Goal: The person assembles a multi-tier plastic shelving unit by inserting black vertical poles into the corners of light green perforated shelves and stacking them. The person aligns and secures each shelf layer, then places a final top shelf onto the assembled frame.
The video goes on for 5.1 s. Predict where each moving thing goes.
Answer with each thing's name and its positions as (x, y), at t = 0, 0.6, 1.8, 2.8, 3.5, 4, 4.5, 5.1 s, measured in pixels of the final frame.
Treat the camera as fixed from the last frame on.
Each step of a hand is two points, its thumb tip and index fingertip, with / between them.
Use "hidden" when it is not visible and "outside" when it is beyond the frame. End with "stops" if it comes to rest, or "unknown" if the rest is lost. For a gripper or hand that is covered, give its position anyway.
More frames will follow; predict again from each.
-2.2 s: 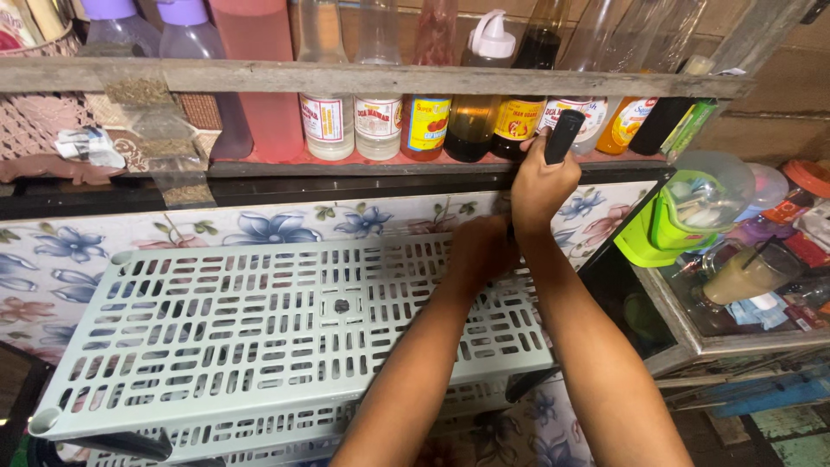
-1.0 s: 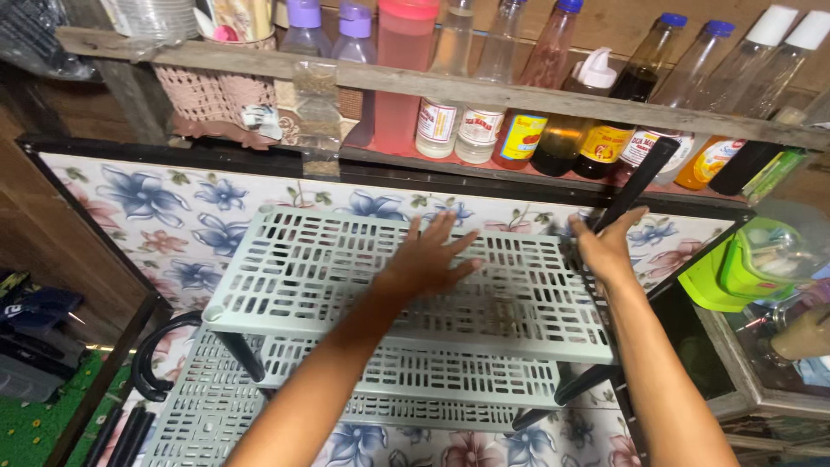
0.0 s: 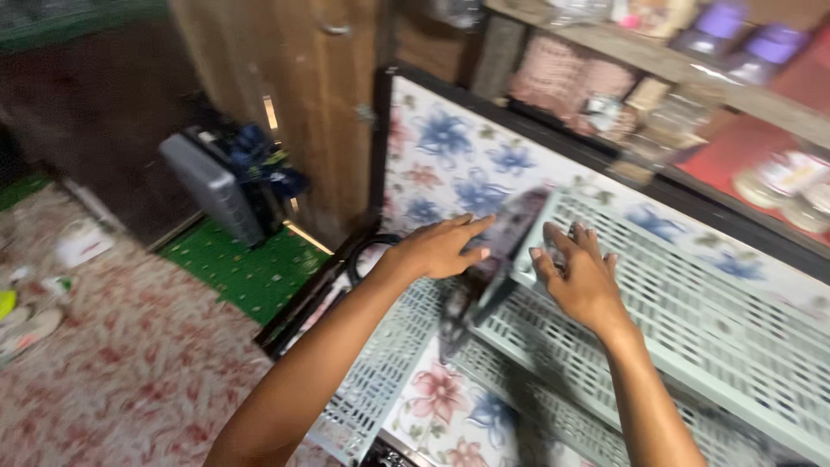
black plastic pole: (332, 327) (332, 327) (324, 330) (604, 307) (616, 271) (626, 230) (643, 167) (592, 137)
left hand: (483, 254)/(488, 216) (308, 352)/(298, 342) (311, 360)/(292, 353) (540, 348)/(541, 283) (578, 293)/(559, 224) (577, 234)/(567, 181) (577, 206)/(565, 171) (565, 193)/(545, 183)
right hand: (535, 256)/(550, 227) (357, 311)/(354, 292) (351, 303)/(354, 288) (631, 370)/(715, 357) (642, 325)/(677, 308) (634, 286)/(673, 255) (710, 174)/(732, 140) (629, 85)/(632, 60)

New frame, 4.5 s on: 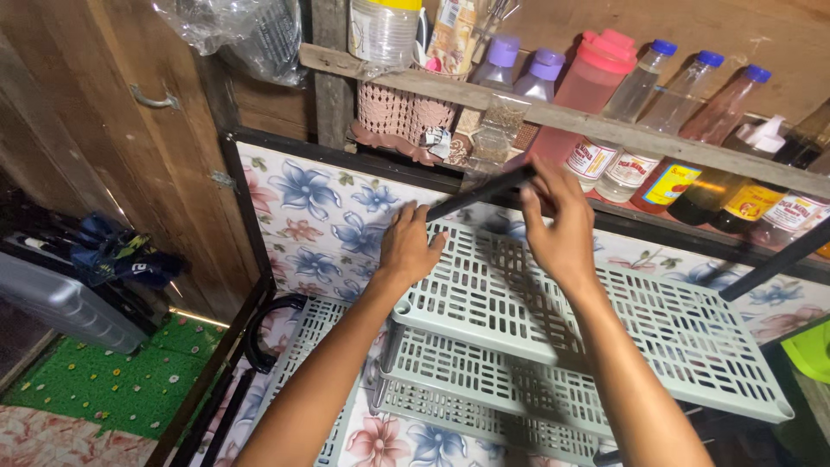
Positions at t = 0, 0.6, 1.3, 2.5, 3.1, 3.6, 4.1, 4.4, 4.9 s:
black plastic pole: (480, 192) (435, 171) (440, 165) (439, 166) (442, 166) (447, 170) (439, 168) stops
left hand: (443, 235)/(424, 205) (434, 222)/(416, 216) stops
right hand: (526, 192)/(534, 159) (442, 125)/(440, 101) (420, 162)/(419, 165) (434, 148)/(429, 128) (429, 162)/(444, 151) (427, 161)/(451, 160) (429, 160)/(435, 153) (432, 155)/(435, 155) (430, 152)/(451, 149)

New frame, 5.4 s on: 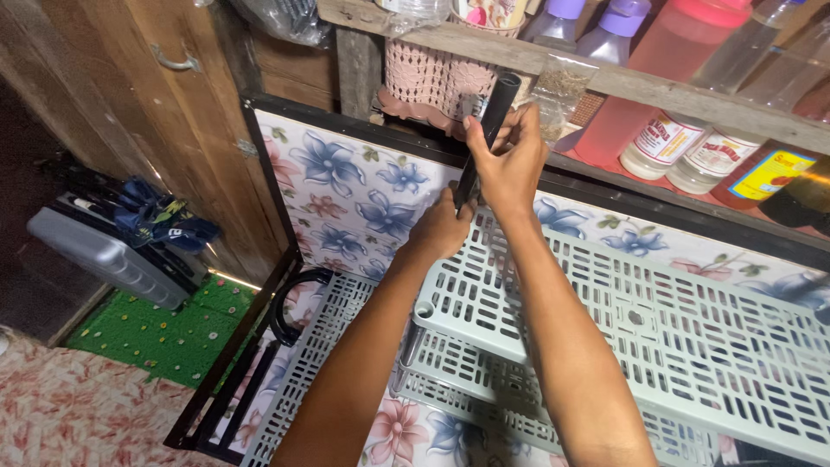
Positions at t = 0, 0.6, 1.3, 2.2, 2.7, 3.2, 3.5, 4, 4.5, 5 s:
right hand: (470, 119)/(497, 125) (468, 122)/(497, 125) (463, 128)/(492, 128) (463, 149)/(474, 122) (458, 160)/(473, 131) (455, 157)/(473, 145) (450, 158)/(463, 150) (463, 167)/(468, 145) (462, 171)/(468, 152) (457, 171)/(467, 153)

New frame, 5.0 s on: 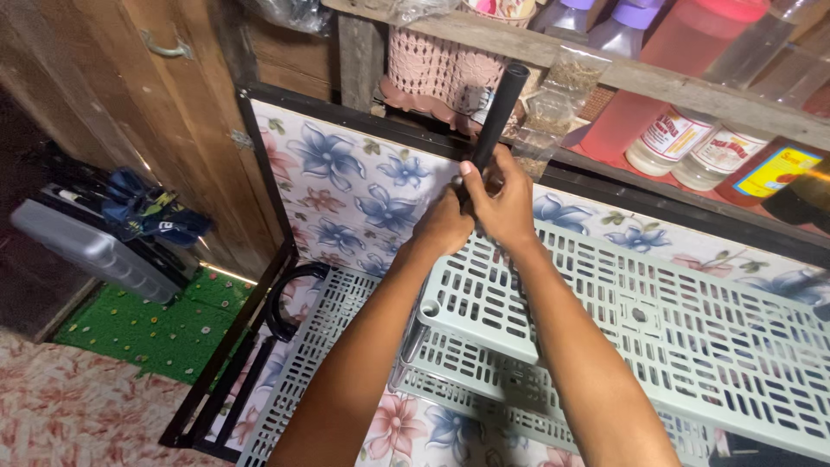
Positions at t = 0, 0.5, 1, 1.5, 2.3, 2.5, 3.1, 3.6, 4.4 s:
right hand: (464, 168)/(474, 149) (459, 158)/(485, 157) (460, 159)/(488, 163) (465, 157)/(482, 157) (461, 159)/(486, 160) (471, 163)/(476, 151) (471, 164)/(480, 148) (468, 166)/(481, 143) (461, 163)/(493, 161)

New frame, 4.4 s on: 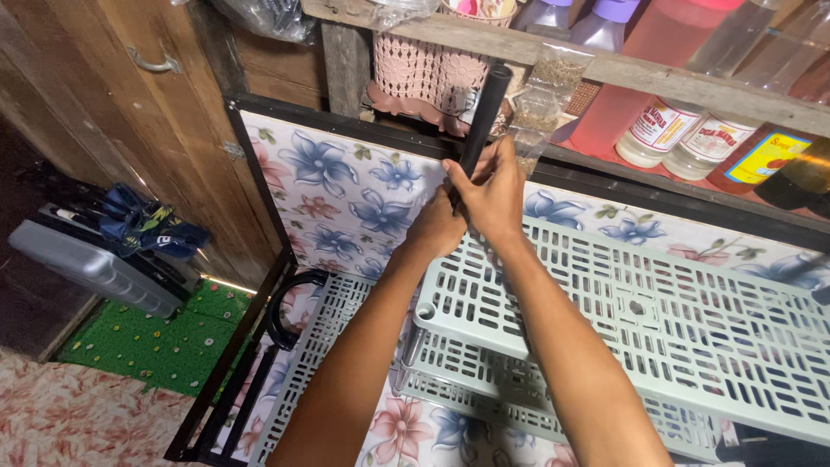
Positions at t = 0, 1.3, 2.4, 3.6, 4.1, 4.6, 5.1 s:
right hand: (448, 163)/(479, 159) (464, 160)/(471, 139) (457, 162)/(468, 150) (449, 174)/(465, 171) (473, 103)/(479, 85) (466, 71)/(473, 102) (472, 69)/(470, 97)

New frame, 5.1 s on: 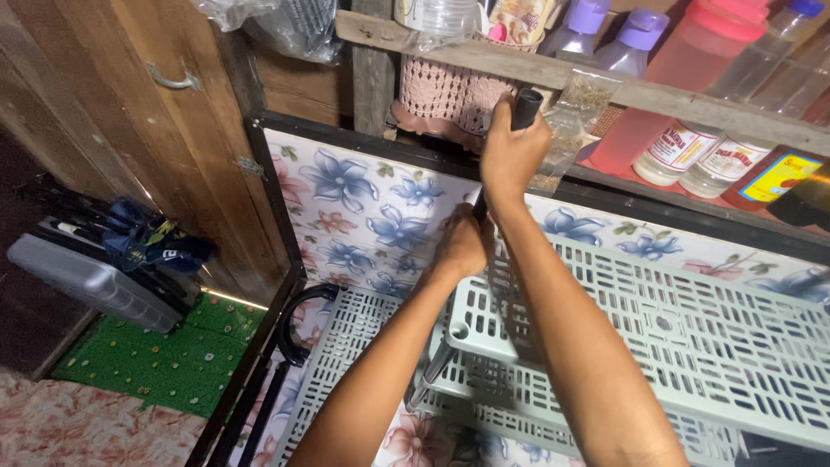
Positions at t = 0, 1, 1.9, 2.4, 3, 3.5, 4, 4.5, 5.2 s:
black plastic pole: (263, 414) (263, 414) (263, 414) (263, 416) (253, 380) (545, 376) (557, 368) (556, 317) (476, 279)
left hand: (486, 221)/(469, 216) (441, 349)/(439, 299) outside/(238, 459) (264, 461)/(239, 456) (241, 411)/(188, 400) (486, 431)/(444, 340) (485, 402)/(452, 329) (478, 382)/(439, 338) (484, 323)/(474, 303)
right hand: (505, 96)/(501, 121) (455, 340)/(462, 304) (279, 392)/(281, 368) (275, 375)/(274, 356) (294, 392)/(311, 347) (575, 425)/(665, 399) (591, 428)/(670, 390) (633, 316)/(712, 277) (477, 263)/(432, 246)

